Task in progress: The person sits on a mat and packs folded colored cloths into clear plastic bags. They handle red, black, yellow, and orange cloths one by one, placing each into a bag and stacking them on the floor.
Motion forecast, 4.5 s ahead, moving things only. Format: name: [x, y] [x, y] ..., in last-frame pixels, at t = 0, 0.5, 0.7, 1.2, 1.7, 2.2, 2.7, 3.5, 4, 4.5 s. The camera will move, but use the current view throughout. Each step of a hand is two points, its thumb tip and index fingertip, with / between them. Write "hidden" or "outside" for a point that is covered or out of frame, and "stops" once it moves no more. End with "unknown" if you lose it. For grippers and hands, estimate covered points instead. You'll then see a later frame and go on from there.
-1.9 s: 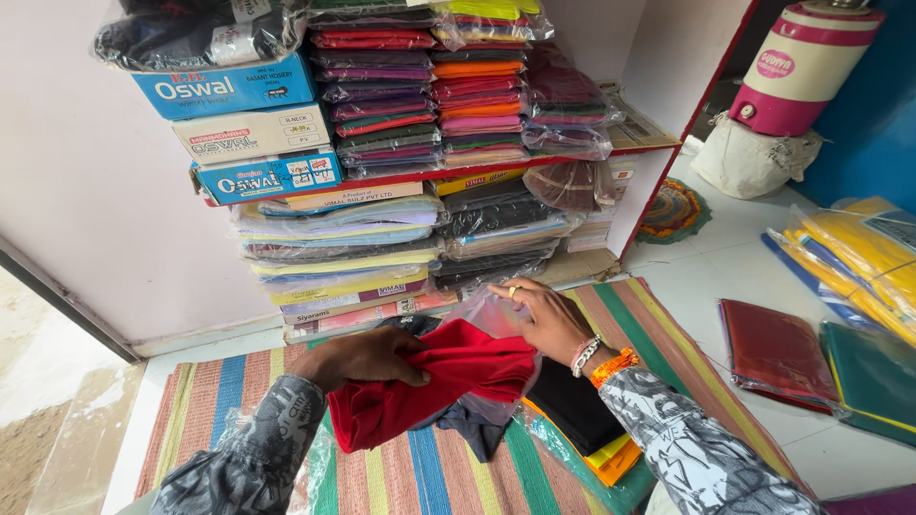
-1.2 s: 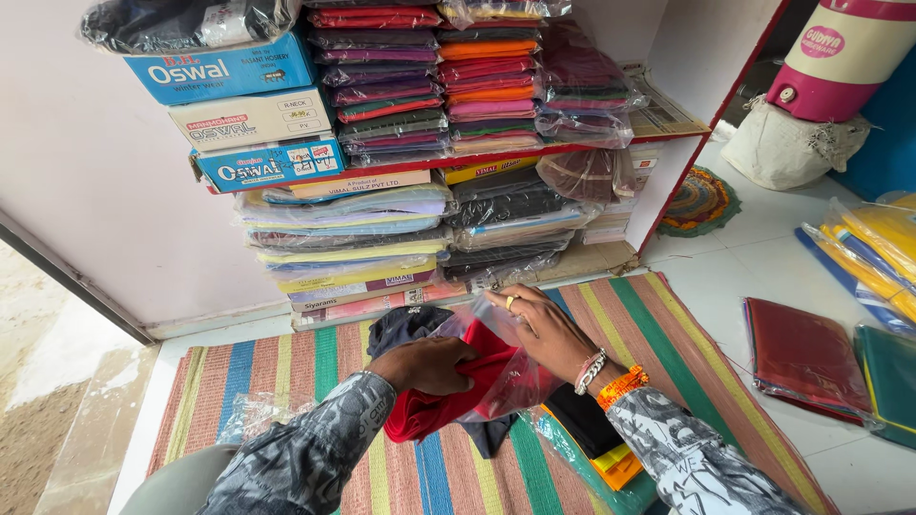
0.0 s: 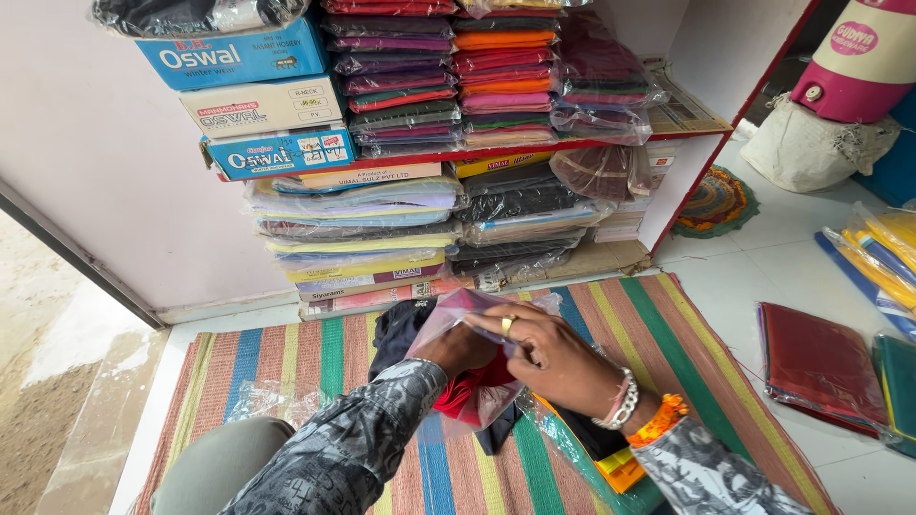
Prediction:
folded red cloth bundle: [469, 383] [474, 373] [470, 392] [477, 398] [505, 330] [476, 339] [466, 324] [476, 325] [544, 327] [677, 362]
clear plastic bag: [465, 355] [459, 346] [465, 378] [499, 375] [519, 317] [491, 339] [492, 328] [494, 340] [560, 310] [688, 339]
left hand: [495, 342]/[491, 342] [491, 344]/[484, 333] [486, 338]/[479, 329] [511, 354]/[515, 340] [472, 309]/[423, 291] [468, 323]/[454, 324] [460, 310]/[447, 313] [481, 339]/[479, 332] [499, 318]/[502, 326] [571, 393]/[560, 380]
right hand: [517, 363]/[465, 319] [518, 367]/[466, 310] [520, 358]/[472, 299] [527, 327]/[506, 291] [555, 299]/[545, 252] [527, 346]/[499, 299] [503, 326]/[535, 281] [510, 319]/[496, 313] [592, 264]/[585, 258] [718, 292]/[716, 289]

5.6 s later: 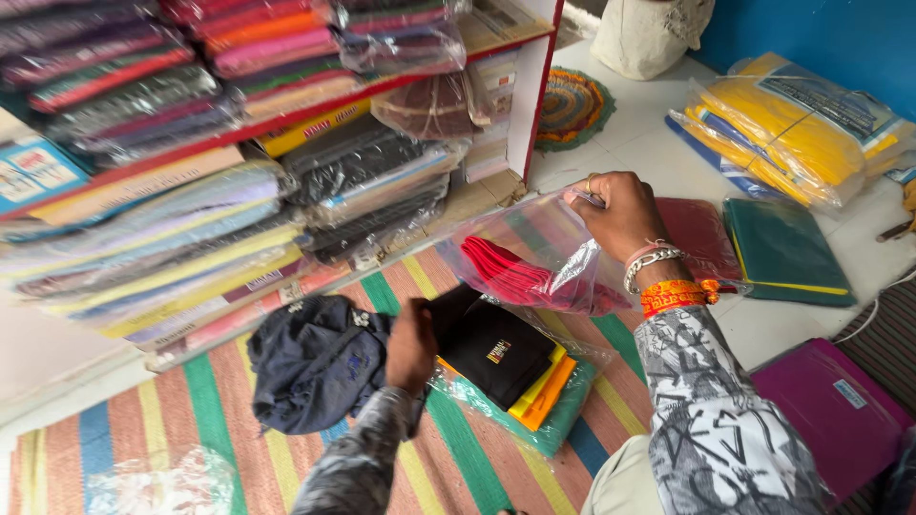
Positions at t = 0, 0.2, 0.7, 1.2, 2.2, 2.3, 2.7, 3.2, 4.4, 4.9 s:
folded red cloth bundle: [527, 279] [526, 277] [485, 315] [407, 410] [407, 412] [408, 413] [393, 438] [415, 449] [373, 458] [366, 477]
clear plastic bag: [541, 257] [537, 254] [481, 302] [387, 393] [383, 398] [386, 401] [377, 421] [398, 437] [367, 445] [342, 473]
folded black cloth with gold label: [449, 315] [399, 312] [261, 271] [221, 271] [321, 248] [312, 257] [286, 275] [308, 302] [336, 265] [334, 242]
left hand: [425, 313]/[424, 306] [366, 265]/[362, 270] [28, 178]/[60, 167] outside/[36, 174] [271, 287]/[248, 246] [275, 288]/[244, 247] [236, 280]/[218, 247] [268, 333]/[236, 256] [315, 341]/[240, 292] [339, 342]/[285, 302]
right hand: [568, 197]/[572, 195] [562, 191]/[568, 188] [489, 194]/[495, 186] [382, 276]/[363, 271] [372, 287]/[366, 290] [368, 298]/[363, 303] [365, 319]/[357, 322] [365, 343]/[358, 346] [348, 365]/[342, 365] [349, 381]/[332, 385]

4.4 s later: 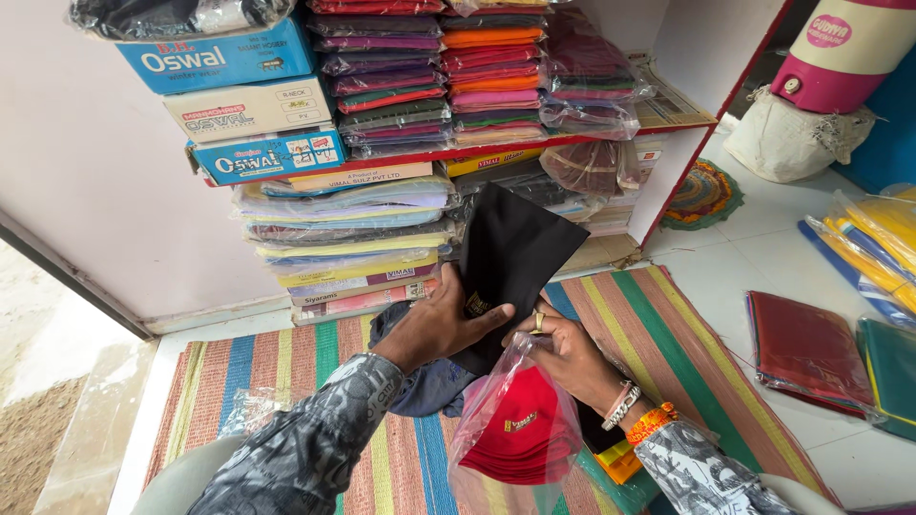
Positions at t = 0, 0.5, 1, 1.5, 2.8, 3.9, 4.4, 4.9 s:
folded red cloth bundle: [518, 426] [522, 435] [526, 399] [586, 374] [513, 415] [510, 421] [500, 414] [523, 412]
clear plastic bag: [515, 415] [503, 425] [523, 393] [579, 329] [528, 389] [522, 375] [512, 387] [516, 369]
folded black cloth with gold label: [508, 269] [510, 252] [509, 222] [485, 344] [521, 368] [525, 380] [516, 366] [531, 372]
left hand: [503, 317]/[444, 268] [516, 325]/[472, 285] [475, 273]/[455, 230] [441, 355]/[444, 319] [515, 355]/[505, 356] [490, 408]/[507, 377] [493, 353]/[488, 360] [520, 386]/[528, 369]
right hand: [515, 347]/[507, 345] [521, 356]/[510, 355] [546, 328]/[536, 315] [584, 297]/[585, 288] [516, 330]/[511, 321] [529, 316]/[529, 309] [528, 330]/[526, 324] [542, 312]/[541, 307]

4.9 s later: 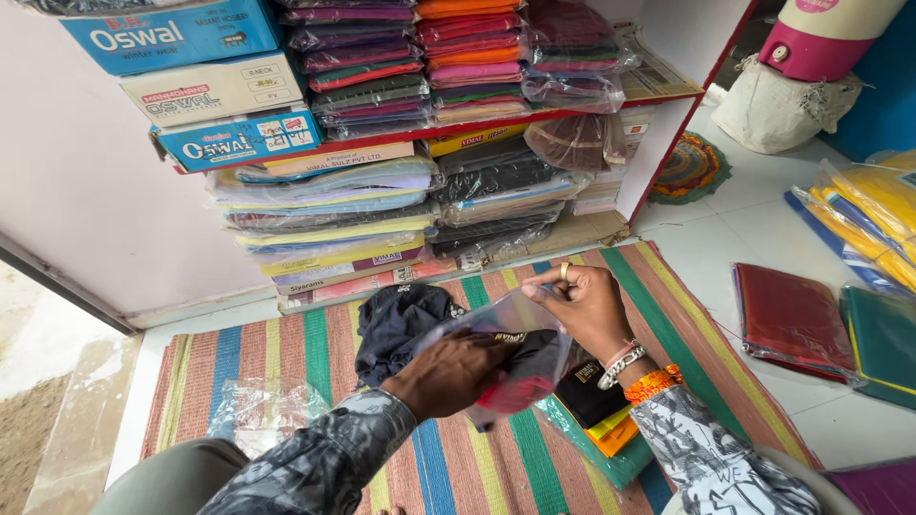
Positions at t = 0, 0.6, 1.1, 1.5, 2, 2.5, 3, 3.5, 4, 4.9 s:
folded red cloth bundle: [512, 393] [491, 327] [496, 344] [464, 344] [468, 416] [461, 407] [474, 374] [463, 355] [474, 360] [473, 363]
clear plastic bag: [504, 351] [518, 313] [507, 368] [477, 365] [474, 387] [459, 383] [486, 373] [491, 353] [496, 365] [493, 362]
folded black cloth with gold label: [518, 353] [518, 299] [517, 325] [490, 334] [480, 388] [467, 378] [495, 364] [482, 340] stops
left hand: [508, 368]/[516, 350] [461, 311]/[447, 321] [474, 328]/[477, 342] [440, 312]/[430, 333] [442, 369]/[438, 382] [469, 391]/[446, 385] [471, 377]/[453, 365] [482, 389]/[455, 366] [491, 383]/[463, 361] [487, 382]/[465, 362]
right hand: [528, 292]/[527, 287] [554, 274]/[558, 273] [516, 331]/[523, 329] [512, 342]/[521, 336] [509, 364]/[503, 353] [499, 361]/[492, 349] [517, 372]/[516, 351] [481, 394]/[478, 369] [488, 378]/[504, 342] [494, 370]/[495, 346]

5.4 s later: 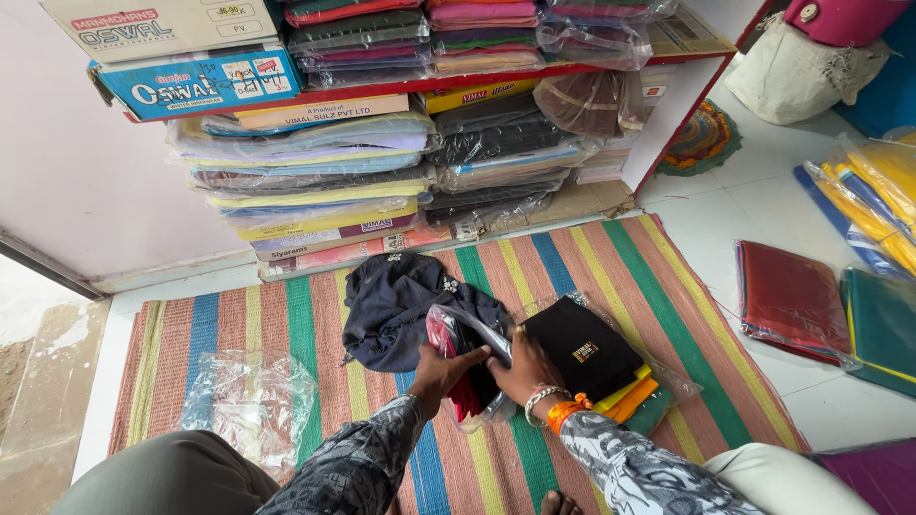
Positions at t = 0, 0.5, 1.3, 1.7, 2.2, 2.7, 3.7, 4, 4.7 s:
folded red cloth bundle: [455, 379] [472, 382] [518, 299] [599, 312] [671, 336] [643, 318] [646, 322] [611, 333] [558, 343]
clear plastic bag: [472, 360] [474, 349] [552, 290] [639, 290] [692, 310] [670, 299] [685, 298] [637, 308] [576, 324]
folded black cloth with gold label: [477, 360] [477, 338] [544, 278] [619, 284] [692, 310] [667, 300] [672, 301] [631, 311] [581, 319]
folded black cloth with gold label: [581, 349] [581, 349] [581, 349] [581, 349] [581, 349] [569, 356] [464, 287] [440, 341] [451, 335]
left hand: [481, 352]/[440, 354] [484, 340]/[476, 344] [546, 277]/[515, 265] [572, 278]/[573, 291] [562, 373]/[550, 385] [563, 371]/[557, 380] [489, 311]/[478, 307] [520, 369]/[512, 364] [436, 345]/[415, 307]
right hand: [492, 360]/[512, 326] [490, 301]/[505, 306] [595, 241]/[617, 265] [680, 227]/[695, 249] [735, 251]/[746, 262] [726, 244]/[752, 272] [738, 241]/[746, 253] [684, 250]/[698, 264] [601, 283]/[619, 287]

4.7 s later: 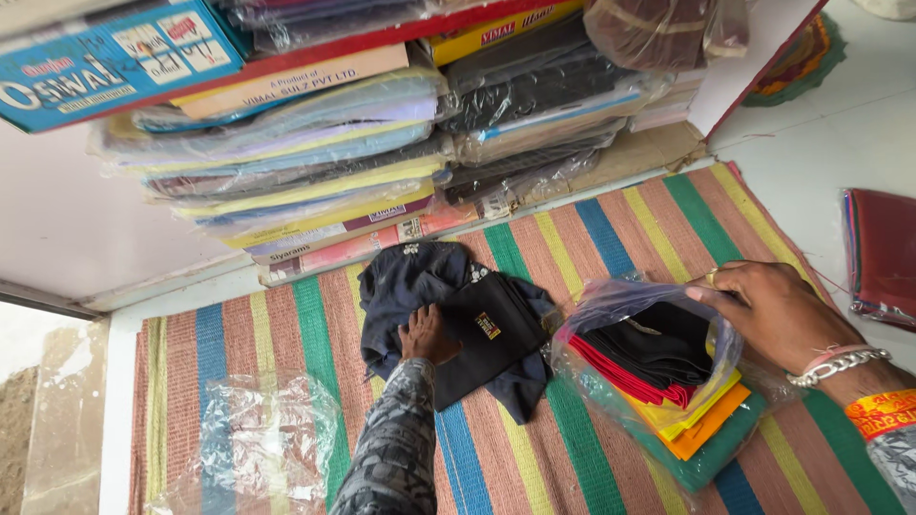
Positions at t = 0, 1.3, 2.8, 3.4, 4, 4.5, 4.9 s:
folded red cloth bundle: [623, 376] [614, 407] [556, 373] [574, 399] [570, 420] [542, 454] [538, 450]
clear plastic bag: [647, 351] [629, 350] [570, 347] [582, 345] [565, 328] [599, 386] [599, 377]
folded black cloth with gold label: [654, 343] [646, 381] [581, 333] [569, 351] [534, 305] hidden hidden
folded black cloth with gold label: [477, 339] [497, 334] [468, 274] [429, 332] outside [471, 491] [476, 464]
left hand: [459, 346]/[432, 302] [489, 383]/[481, 333] [459, 313]/[444, 271] [409, 327]/[396, 273] [469, 456]/[452, 393] [464, 435]/[445, 379] [459, 398]/[455, 361]
right hand: [686, 295]/[710, 297] [657, 355]/[657, 344] [618, 263]/[627, 254] [642, 213]/[656, 209] [592, 244]/[611, 230] [577, 289]/[581, 274] [605, 301]/[599, 293]

